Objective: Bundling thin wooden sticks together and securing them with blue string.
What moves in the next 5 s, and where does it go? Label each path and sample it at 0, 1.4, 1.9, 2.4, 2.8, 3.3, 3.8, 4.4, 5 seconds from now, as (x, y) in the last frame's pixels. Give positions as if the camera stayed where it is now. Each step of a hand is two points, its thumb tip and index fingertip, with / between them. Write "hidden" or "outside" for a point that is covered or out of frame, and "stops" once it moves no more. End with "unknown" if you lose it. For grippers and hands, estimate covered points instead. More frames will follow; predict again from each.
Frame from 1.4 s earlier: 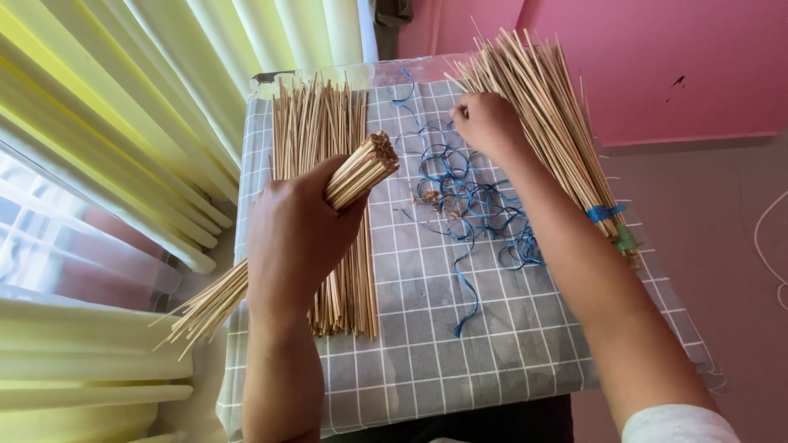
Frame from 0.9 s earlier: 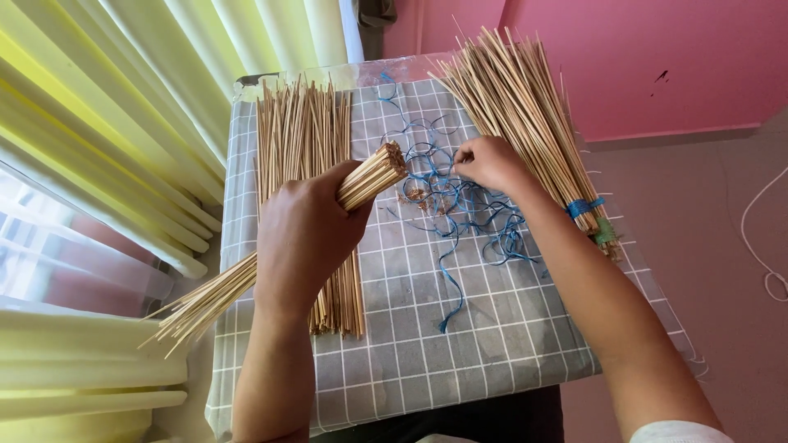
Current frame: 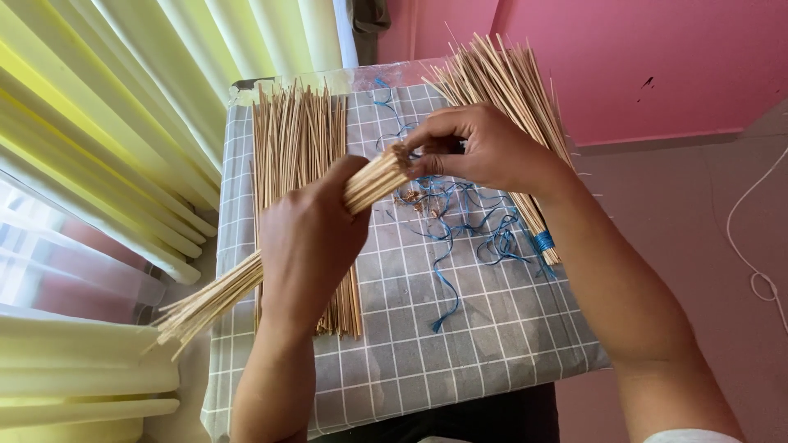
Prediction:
untied bundle of thin wooden sticks: (293, 244) (58, 333) (236, 245) (270, 240) (285, 252) (286, 248) (285, 242) stops
long blue string: (446, 240) (351, 91) (439, 122) (510, 119) (524, 162) (536, 173) (441, 160) (505, 236) (475, 243)
left hand: (358, 185)/(364, 189) (94, 228)/(99, 238) (261, 208)/(273, 174) (317, 202)/(332, 165) (376, 211)/(380, 187) (369, 216)/(369, 189) (360, 203)/(354, 183) (372, 206)/(369, 182) (363, 200)/(359, 186)
right hand: (410, 175)/(397, 151) outside/(486, 28) unknown

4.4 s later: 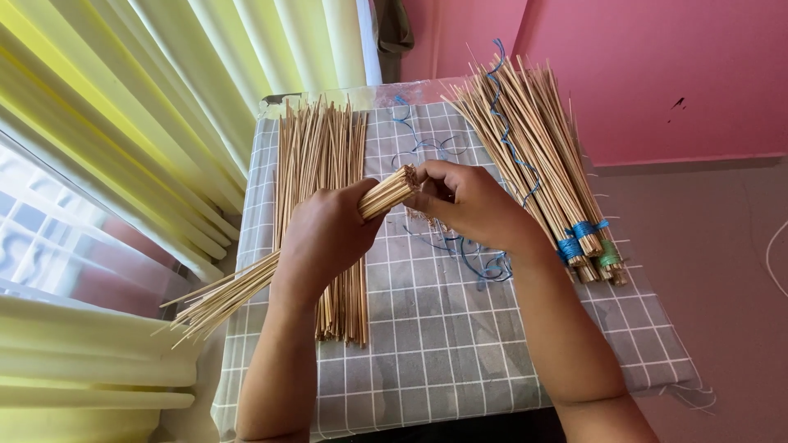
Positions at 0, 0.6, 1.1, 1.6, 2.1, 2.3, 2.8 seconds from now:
long blue string: (492, 252) (470, 257) (471, 253) (458, 249) (456, 247) stops
left hand: (382, 218)/(381, 195) (374, 212)/(371, 198) (372, 211)/(371, 195) (401, 212)/(391, 187) (414, 214)/(389, 161) (408, 216)/(385, 163) (406, 204)/(389, 162)
right hand: (406, 195)/(407, 197) (407, 191)/(403, 189) (421, 192)/(415, 188) (425, 147)/(420, 141) (398, 190)/(388, 174) (402, 192)/(389, 174) (398, 199)/(393, 195)

